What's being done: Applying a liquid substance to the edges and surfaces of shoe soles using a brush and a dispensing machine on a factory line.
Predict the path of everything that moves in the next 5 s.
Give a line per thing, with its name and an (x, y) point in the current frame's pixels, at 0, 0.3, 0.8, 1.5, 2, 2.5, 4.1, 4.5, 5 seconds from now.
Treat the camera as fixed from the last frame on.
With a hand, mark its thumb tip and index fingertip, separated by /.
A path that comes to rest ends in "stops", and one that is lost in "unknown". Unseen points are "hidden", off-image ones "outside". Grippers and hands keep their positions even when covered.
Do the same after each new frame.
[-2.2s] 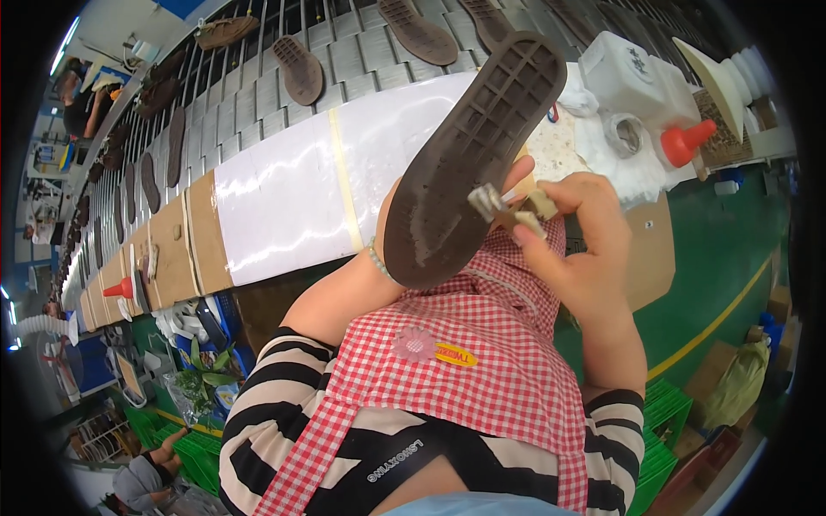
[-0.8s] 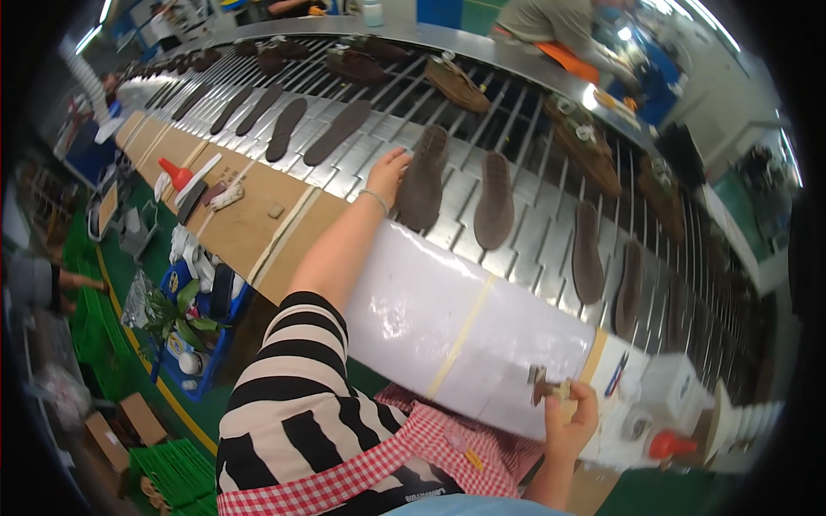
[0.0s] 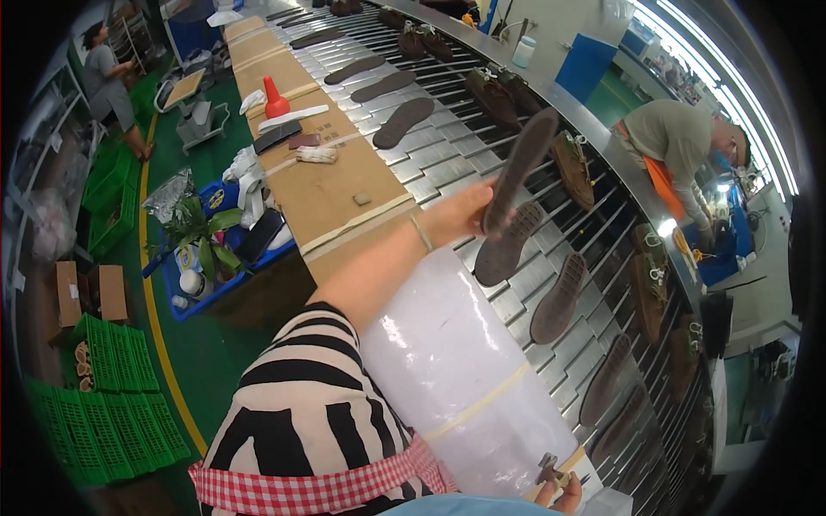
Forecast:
small metal clip brush with taped handle: (552, 472) outside outside outside (552, 512) (502, 513) outside outside outside
brown rubber shoe sole: (519, 172) (552, 310) (539, 430) (522, 469) (519, 493) (521, 495) (528, 484) (529, 493) (536, 497)
left hand: (478, 175)/(500, 180) (525, 263)/(573, 298) (537, 397)/(558, 418) (524, 436)/(537, 467) (514, 472)/(519, 499) (520, 471)/(530, 490) (535, 462)/(550, 480) (534, 471)/(548, 489) (533, 476)/(548, 495)
right hand: (546, 481)/(571, 473) outside outside outside outside outside outside outside outside

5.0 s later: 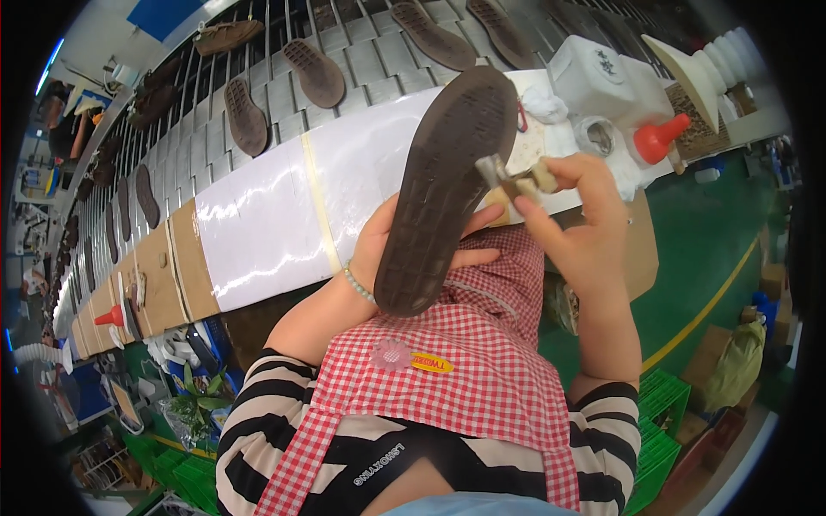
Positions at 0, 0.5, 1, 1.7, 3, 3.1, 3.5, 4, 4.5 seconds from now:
small metal clip brush with taped handle: (514, 182) (592, 141) (616, 142) (611, 154) (404, 284) (404, 291) (406, 296) (413, 292) (436, 293)
brown rubber shoe sole: (444, 191) (424, 171) (367, 195) (380, 197) (430, 187) (432, 185) (433, 199) (441, 209) (432, 206)
left hand: (415, 183)/(469, 169) (394, 162)/(442, 143) (319, 166)/(370, 150) (344, 182)/(399, 171) (403, 173)/(454, 169) (404, 173)/(454, 170) (413, 182)/(451, 177) (416, 188)/(458, 189) (401, 181)/(452, 179)
right hand: (524, 207)/(545, 170) (594, 161)/(616, 133) (623, 154)/(633, 133) (616, 162)/(627, 145) (443, 290)/(417, 264) (444, 296)/(416, 270) (446, 297)/(416, 277) (449, 296)/(423, 281) (471, 293)/(447, 271)

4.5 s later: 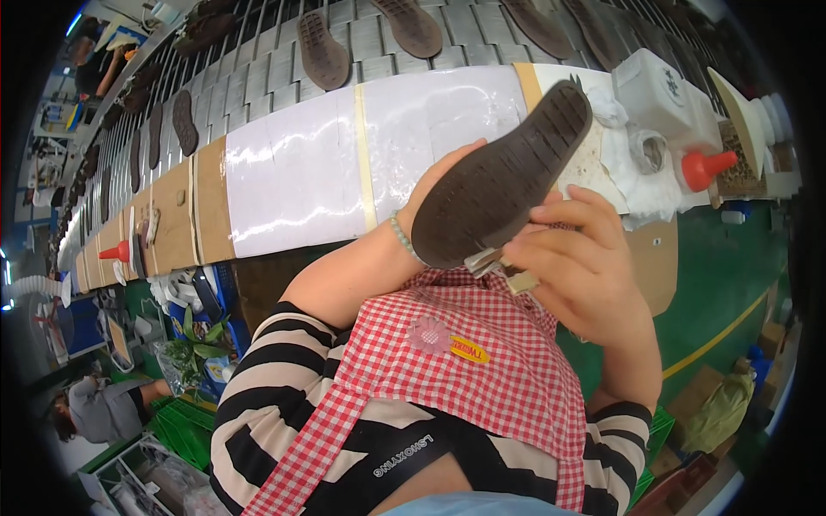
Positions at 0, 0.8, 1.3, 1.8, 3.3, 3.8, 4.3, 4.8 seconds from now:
small metal clip brush with taped handle: (501, 267) (518, 224) (552, 201) (589, 163) (539, 182) (675, 187) (691, 176) (671, 152)
brown rubber shoe sole: (501, 178) (487, 141) (493, 152) (493, 165) (261, 68) stops
brown rubber shoe sole: (183, 123) (183, 123) (183, 123) (183, 123) (183, 123) (181, 92) (311, 41) (414, 119)
left hand: (478, 145)/(533, 155) (456, 119)/(524, 122) (533, 193)/(535, 153) (503, 168)/(535, 159) (223, 66)/(228, 64) (178, 105)/(182, 100) (266, 70)/(340, 25) (374, 118)/(433, 111)
right hand: (533, 274)/(521, 246) (532, 247)/(556, 213) (563, 221)/(593, 188) (586, 193)/(615, 157) (554, 206)/(565, 161) (680, 211)/(702, 188) (693, 184)/(706, 168) (673, 163)/(685, 147)

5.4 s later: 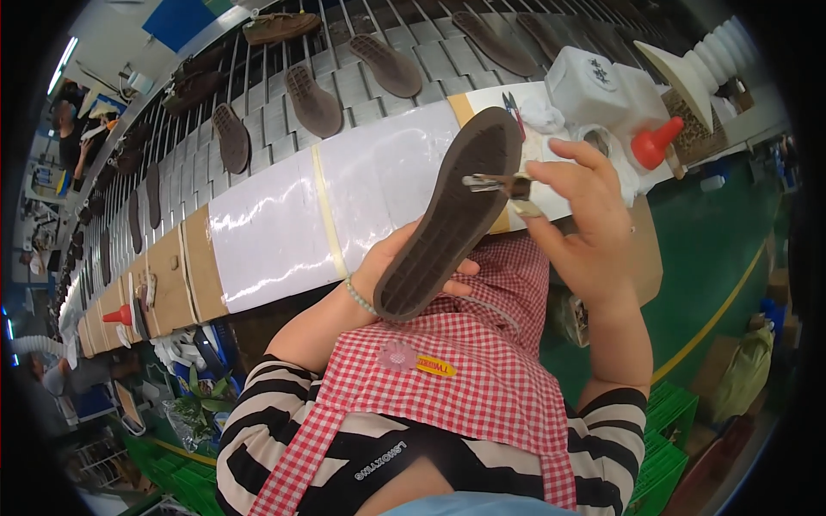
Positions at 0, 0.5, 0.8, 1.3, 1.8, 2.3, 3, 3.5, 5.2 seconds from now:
small metal clip brush with taped handle: (501, 187) (468, 226) (440, 260) (418, 305) (466, 277) (463, 265) (501, 225) (532, 187) (438, 231)
brown rubber shoe sole: (448, 214) (457, 212) (451, 202) (446, 209) (446, 202) (433, 191) (450, 201) (451, 208) (439, 195)
left hand: (419, 221)/(461, 223) (423, 218)/(471, 224) (424, 206)/(464, 204) (425, 205)/(458, 204) (424, 192)/(474, 188) (408, 186)/(460, 175) (424, 205)/(473, 198) (418, 216)/(468, 221) (405, 175)/(458, 162)
right hand: (540, 211)/(538, 165) (502, 240)/(489, 207) (473, 274)/(457, 244) (455, 310)/(433, 295) (489, 298)/(482, 264) (476, 292)/(491, 256) (512, 246)/(534, 212) (545, 205)/(560, 174) (473, 245)/(466, 207)

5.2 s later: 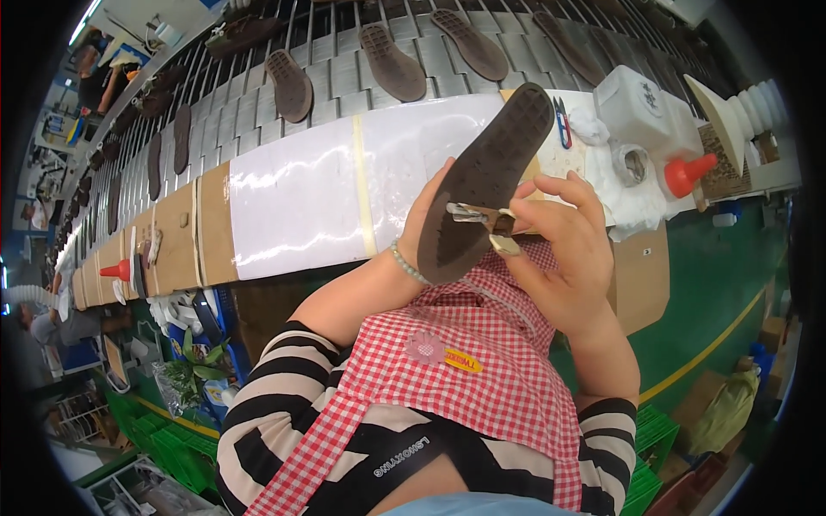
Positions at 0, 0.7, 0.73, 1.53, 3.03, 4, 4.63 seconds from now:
small metal clip brush with taped handle: (485, 221) (458, 272) (459, 274) (479, 281) (531, 220) (539, 193) (526, 198)
brown rubber shoe sole: (483, 184) (486, 185) (486, 186) (495, 206) (487, 176) (494, 191) (316, 119)
left hand: (453, 159)/(509, 156) (464, 160)/(515, 163) (463, 159)/(513, 162) (477, 173)/(524, 179) (494, 191)/(513, 156) (525, 225)/(529, 189) (281, 117)/(323, 93)
right hand: (516, 240)/(520, 201) (492, 280)/(479, 252) (493, 281)/(479, 254) (516, 285)/(497, 266) (538, 242)/(563, 214) (553, 216)/(575, 181) (537, 217)/(552, 182)

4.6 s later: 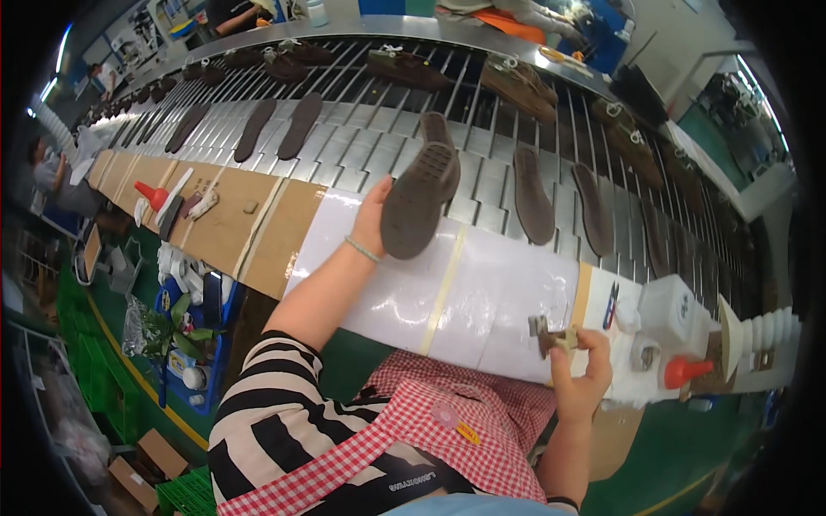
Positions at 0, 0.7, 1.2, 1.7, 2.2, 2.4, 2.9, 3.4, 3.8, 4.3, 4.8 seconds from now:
small metal clip brush with taped handle: (552, 338) (552, 323) (606, 345) (652, 352) (639, 336) (647, 357) (591, 345) (537, 369) (499, 387) (488, 399) (521, 400)
brown rubber shoe sole: (419, 200) (389, 149) stops
brown rubber shoe sole: (299, 125) (314, 119) (360, 125) (517, 254) (523, 293) (539, 319) (558, 354) (560, 356) (555, 347) (548, 358) (552, 344)
left hand: (395, 181)/(436, 184) (310, 146)/(299, 136) (330, 139)/(377, 121) (449, 218)/(500, 221) (469, 258)/(508, 267) (491, 276)/(532, 298) (513, 331)/(542, 350) (519, 335)/(546, 353) (524, 319)/(550, 333) (524, 318)/(559, 343) (522, 295)/(562, 313)
right hand: (553, 354)/(575, 333) (554, 341)/(574, 316) (608, 367)/(631, 345) (655, 359)/(670, 347) (639, 345)/(652, 331) (650, 365)/(665, 355) (599, 370)/(619, 345) (551, 388)/(559, 366) (515, 405)/(520, 385) (504, 422)/(500, 409) (524, 423)/(548, 394)

